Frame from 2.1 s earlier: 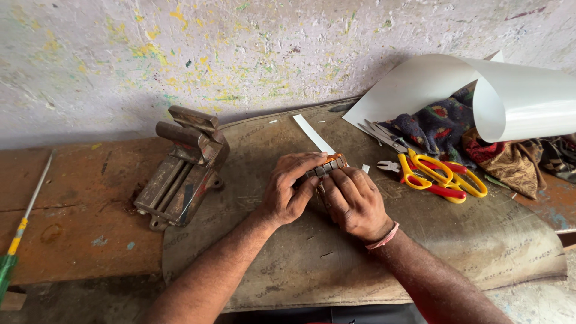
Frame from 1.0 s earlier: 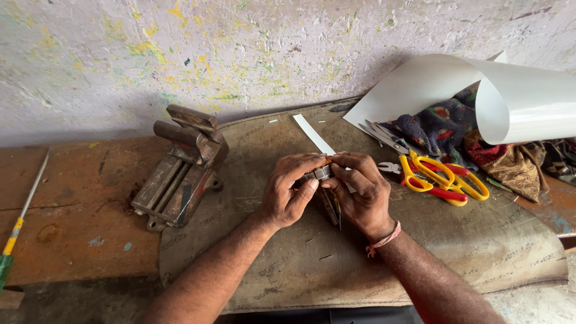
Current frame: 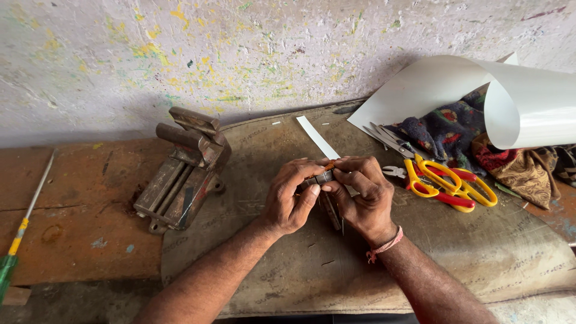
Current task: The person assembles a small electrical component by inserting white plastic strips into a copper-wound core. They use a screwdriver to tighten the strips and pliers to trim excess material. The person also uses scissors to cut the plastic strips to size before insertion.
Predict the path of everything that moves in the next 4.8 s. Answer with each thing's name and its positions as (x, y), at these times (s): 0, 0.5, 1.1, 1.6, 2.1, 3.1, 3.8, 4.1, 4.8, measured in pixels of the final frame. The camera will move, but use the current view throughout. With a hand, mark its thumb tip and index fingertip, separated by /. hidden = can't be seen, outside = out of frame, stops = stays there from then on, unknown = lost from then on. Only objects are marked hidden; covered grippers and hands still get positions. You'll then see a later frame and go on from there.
copper-wound stator core with shaft: (322, 177) (321, 176) (321, 180) (321, 179) (327, 179) (325, 175) (321, 166) stops
left hand: (318, 186)/(320, 171) (314, 186)/(315, 163) (316, 186)/(321, 168) (315, 189)/(313, 159) (318, 187)/(325, 168) (300, 171)/(296, 138) (301, 160)/(301, 137) (316, 187)/(312, 175) (323, 194)/(314, 174)
right hand: (321, 187)/(335, 175) (321, 188)/(335, 174) (322, 190)/(334, 177) (318, 195)/(338, 160) (319, 198)/(338, 163) (349, 156)/(336, 155) (342, 162)/(344, 152) (338, 160)/(343, 152) (336, 162)/(340, 153)

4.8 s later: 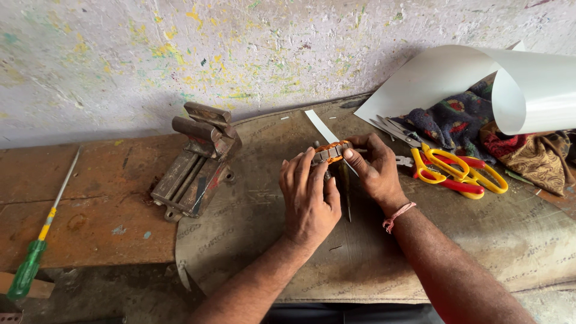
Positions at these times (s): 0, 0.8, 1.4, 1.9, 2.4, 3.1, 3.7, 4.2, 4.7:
left hand: (332, 181)/(324, 162) (323, 166)/(328, 161) (330, 167)/(329, 162) (324, 172)/(330, 163) (318, 167)/(326, 161) (329, 163)/(329, 138) (326, 167)/(331, 142) (327, 167)/(327, 140) (328, 165)/(324, 148)
right hand: (345, 151)/(350, 143) (348, 152)/(351, 147) (352, 154)/(354, 144) (342, 158)/(359, 139) (344, 159)/(357, 140) (338, 161)/(350, 137) (342, 164)/(349, 139) (340, 163)/(349, 138) (337, 168)/(347, 136)

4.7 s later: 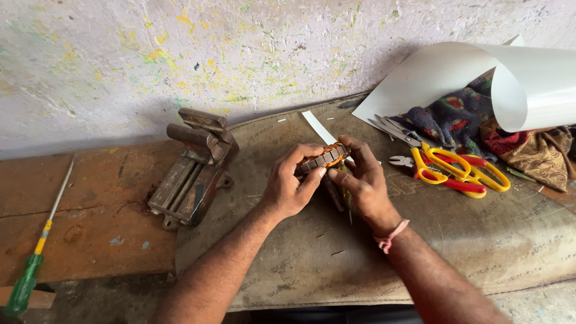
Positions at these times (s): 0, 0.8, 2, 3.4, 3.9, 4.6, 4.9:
small translucent yellow screwdriver: (347, 198) (347, 198) (378, 170) (369, 172) (368, 175) (348, 163) (338, 193)
right hand: (332, 173)/(342, 140) (336, 174)/(344, 155) (379, 170)/(385, 158) (356, 176)/(365, 169) (353, 176)/(363, 168) (345, 171)/(348, 160) (340, 182)/(346, 175)

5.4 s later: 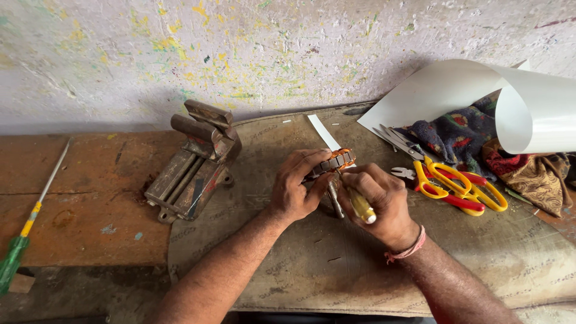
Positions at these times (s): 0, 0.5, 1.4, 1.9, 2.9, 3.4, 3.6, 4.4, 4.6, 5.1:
small translucent yellow screwdriver: (358, 201) (407, 165) hidden hidden hidden hidden hidden hidden (383, 212) (383, 212)
right hand: (340, 190)/(345, 177) (383, 185)/(392, 176) (343, 182)/(343, 177) (337, 181)/(342, 178) (351, 180)/(359, 155) (341, 174)/(346, 142) (341, 174)/(347, 143) (339, 181)/(348, 141) (336, 182)/(348, 139) (335, 178)/(353, 144)

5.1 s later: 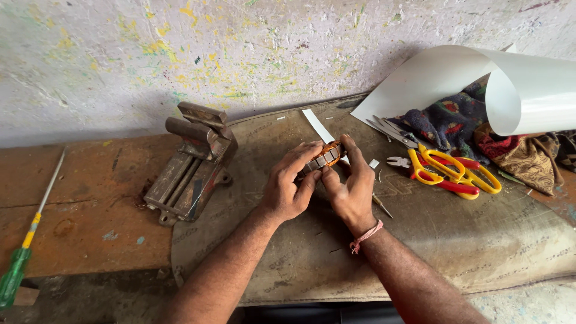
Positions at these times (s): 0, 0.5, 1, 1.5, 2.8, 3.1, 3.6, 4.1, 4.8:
right hand: (329, 171)/(345, 137) (328, 173)/(345, 136) (329, 170)/(343, 140) (332, 172)/(345, 139) (335, 168)/(342, 142) (335, 169)/(342, 142) (334, 168)/(342, 139) (330, 169)/(341, 141) (340, 160)/(340, 141)

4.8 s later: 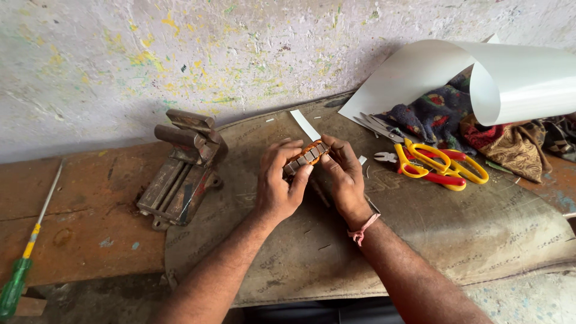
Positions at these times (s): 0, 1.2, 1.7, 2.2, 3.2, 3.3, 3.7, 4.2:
copper-wound stator core with shaft: (306, 157) (295, 150) (292, 152) (287, 154) (300, 154) stops
long white plastic strip: (315, 137) (315, 137) (321, 143) (323, 145) (343, 85) (328, 85) (328, 89) (334, 81)
yellow-handled scissors: (405, 145) (405, 145) (405, 145) (405, 145) (404, 142) (401, 142) (396, 138) (355, 175)
left hand: (307, 165)/(300, 150) (290, 147)/(280, 137) (287, 150)/(277, 135) (281, 160)/(273, 147) (303, 104)/(303, 92) (295, 102)/(296, 89) (302, 97)/(300, 85) (310, 92)/(310, 81)
right hand: (325, 158)/(324, 139) (334, 155)/(341, 146) (341, 164)/(352, 162) (338, 178)/(358, 172) (420, 165)/(424, 150) (413, 174)/(423, 156) (408, 168)/(420, 137) (361, 217)/(354, 183)

